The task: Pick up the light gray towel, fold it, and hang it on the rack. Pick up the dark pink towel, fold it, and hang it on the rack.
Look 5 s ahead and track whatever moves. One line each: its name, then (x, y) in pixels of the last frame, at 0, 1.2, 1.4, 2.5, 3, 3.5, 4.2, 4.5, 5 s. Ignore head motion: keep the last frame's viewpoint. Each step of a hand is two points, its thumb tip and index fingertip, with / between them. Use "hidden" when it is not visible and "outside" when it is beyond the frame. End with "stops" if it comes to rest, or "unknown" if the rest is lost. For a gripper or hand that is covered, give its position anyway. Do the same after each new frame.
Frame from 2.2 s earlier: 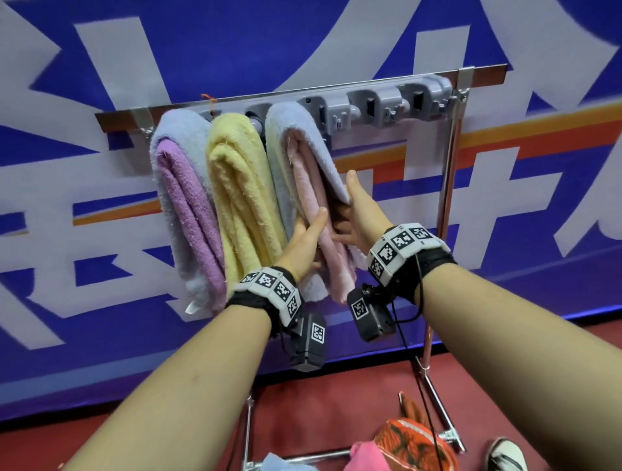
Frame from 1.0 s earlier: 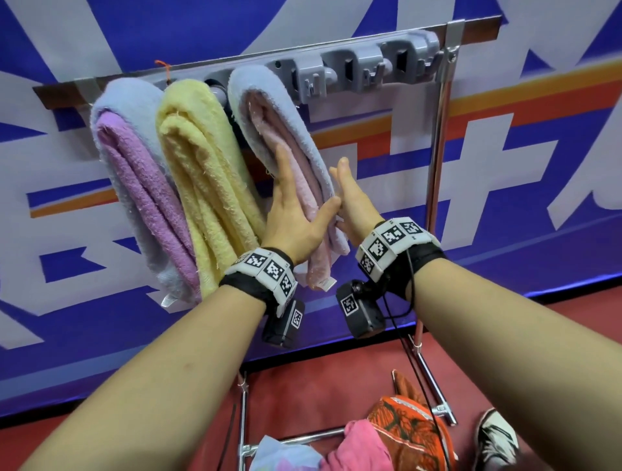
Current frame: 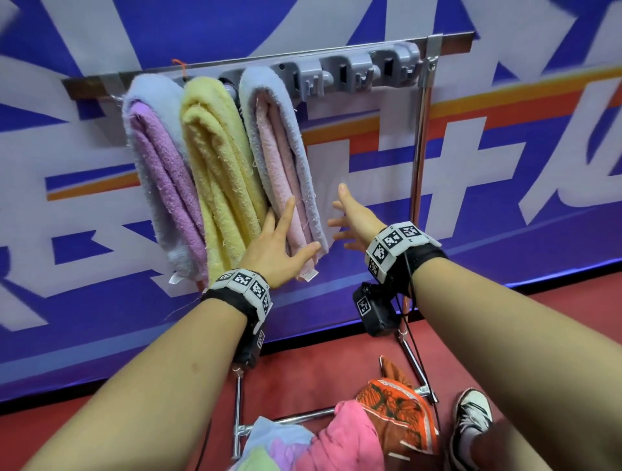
dark pink towel: (345, 440) (345, 440) (345, 440) (343, 437) (347, 442) (338, 460) (309, 447) (300, 443) (308, 455)
left hand: (318, 244)/(293, 193) (299, 307)/(284, 281) (299, 338)/(283, 315) (313, 456)/(313, 438) (313, 448)/(319, 449) (319, 411)/(324, 397) (289, 350)/(290, 329) (274, 399)/(278, 365) (264, 387)/(276, 381)
right hand: (341, 182)/(333, 202) (325, 289)/(318, 287) (332, 321)/(326, 322) (332, 446)/(332, 442) (335, 452)/(331, 452) (323, 424)/(322, 407) (289, 331)/(298, 342) (310, 298)/(312, 306) (326, 355)/(334, 363)

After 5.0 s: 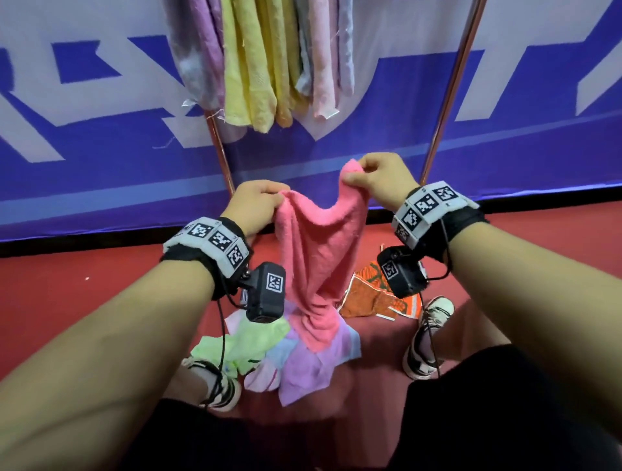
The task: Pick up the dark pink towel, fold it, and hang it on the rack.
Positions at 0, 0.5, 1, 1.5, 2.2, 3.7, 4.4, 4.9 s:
dark pink towel: (317, 257) (321, 233) (311, 234) (302, 224) (303, 218) (304, 222) stops
left hand: (279, 202)/(293, 195) (292, 218)/(302, 216) (303, 214)/(302, 203) (289, 228)/(293, 215) (296, 209)/(300, 198) (305, 208)/(304, 200) (299, 215)/(298, 199) (293, 212)/(302, 194)
right hand: (344, 180)/(352, 181) (355, 182)/(354, 183) (312, 222)/(308, 220) (314, 197)/(314, 201) (312, 200)/(311, 201) (310, 212)/(311, 208) (314, 218)/(303, 208) (308, 225)/(301, 207)

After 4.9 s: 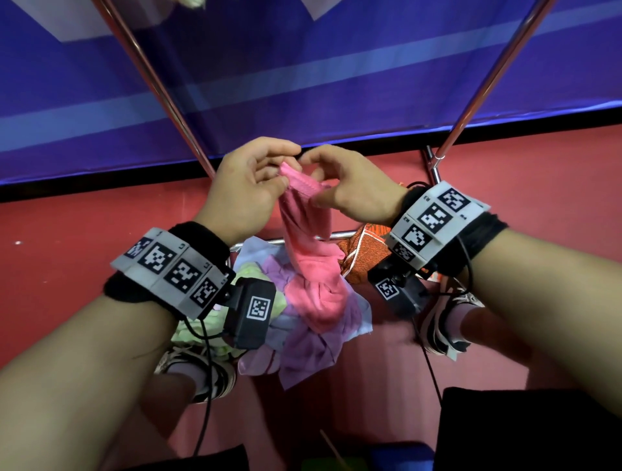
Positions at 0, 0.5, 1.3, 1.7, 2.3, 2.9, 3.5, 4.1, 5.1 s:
dark pink towel: (314, 253) (302, 242) (312, 233) (310, 231) (310, 232) (319, 233) (423, 151) hidden hidden
left hand: (282, 184)/(297, 151) (242, 163)/(255, 139) (240, 171)/(246, 148) (235, 171)/(247, 151) (246, 170)/(258, 149) (251, 169)/(264, 156) unknown
right hand: (310, 204)/(296, 170) (331, 206)/(311, 193) (362, 171)/(335, 152) (367, 169)/(328, 147) (357, 156)/(352, 160) (371, 149)/(372, 152) unknown

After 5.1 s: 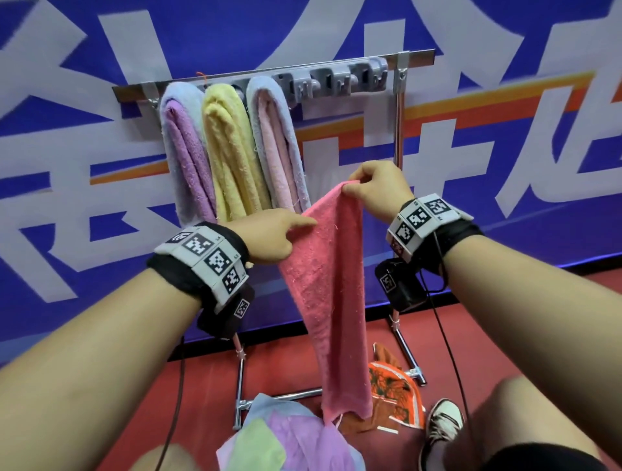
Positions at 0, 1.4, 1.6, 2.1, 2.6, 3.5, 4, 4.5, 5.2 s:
dark pink towel: (332, 291) (302, 316) (303, 317) (292, 306) (298, 308) (306, 298) (290, 263) (306, 288) (297, 285)
left hand: (280, 239)/(319, 218) (285, 192)/(290, 181) (279, 185)/(277, 177) (275, 166)/(270, 144) (257, 172)/(264, 146) (274, 179)/(296, 158) (256, 169)/(266, 141) (280, 175)/(285, 166) (271, 208)/(283, 180)
right hand: (345, 186)/(348, 188) (287, 200)/(278, 190) (284, 188)/(278, 184) (291, 175)/(263, 159) (287, 168)/(287, 146) (299, 131)/(318, 115) (287, 212)/(284, 211) (320, 199)/(285, 163) (315, 195)/(299, 170)

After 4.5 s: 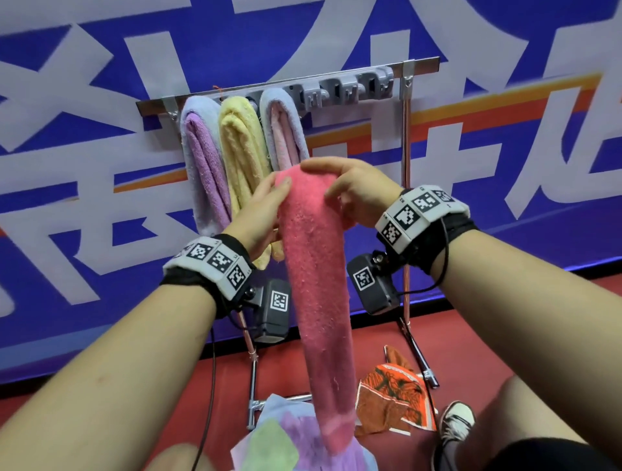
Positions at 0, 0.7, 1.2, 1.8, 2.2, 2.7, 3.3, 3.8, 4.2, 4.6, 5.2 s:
dark pink towel: (319, 286) (310, 284) (295, 271) (319, 275) (322, 260) (308, 272) (325, 241) (347, 187) (362, 173) (363, 165) (364, 189)
left hand: (294, 180)/(297, 172) (284, 212)/(296, 186) (271, 200)/(277, 174) (302, 203)/(288, 172) (303, 215)/(314, 188) (289, 199)/(301, 175) (294, 164)/(296, 158) (327, 124)/(344, 146) (324, 100)/(341, 116) (318, 69)/(356, 88) (332, 109)/(358, 131)
right hand: (331, 202)/(299, 170) (326, 198)/(311, 176) (303, 232)/(285, 225) (322, 188)/(302, 164) (342, 186)/(329, 159) (326, 214)/(303, 198) (333, 134)/(321, 165) (362, 78)/(348, 116) (359, 76)/(346, 104) (364, 74)/(334, 100) (352, 68)/(336, 110)

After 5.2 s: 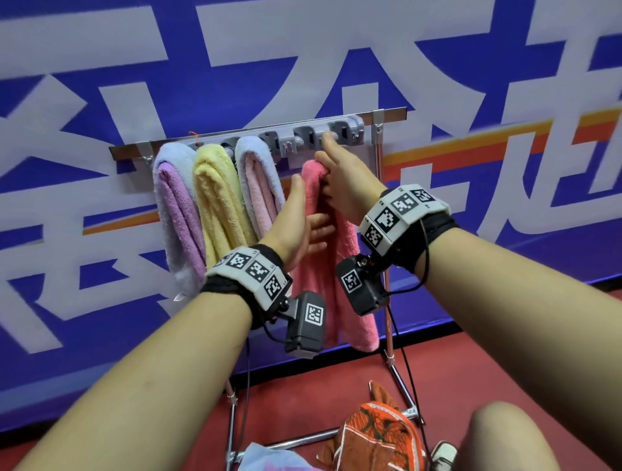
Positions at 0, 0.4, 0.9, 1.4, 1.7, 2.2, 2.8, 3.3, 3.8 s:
dark pink towel: (335, 243) (356, 239) (354, 223) (337, 208) (330, 187) (312, 183) (312, 197) (316, 205) (304, 208)
left hand: (300, 170)/(328, 184) (304, 162)/(316, 172) (311, 163)/(323, 169) (315, 129)/(340, 145) (304, 129)/(300, 140) (279, 110)/(298, 128) (300, 131)/(301, 147) (293, 149)/(303, 168) (297, 189)/(297, 198)
right hand: (318, 134)/(306, 166) (347, 151)/(331, 180) (338, 142)/(324, 162) (328, 121)/(317, 150) (300, 105)/(292, 131) (280, 103)/(278, 128) (301, 137)/(298, 146) (317, 148)/(302, 169) (319, 183)/(314, 200)

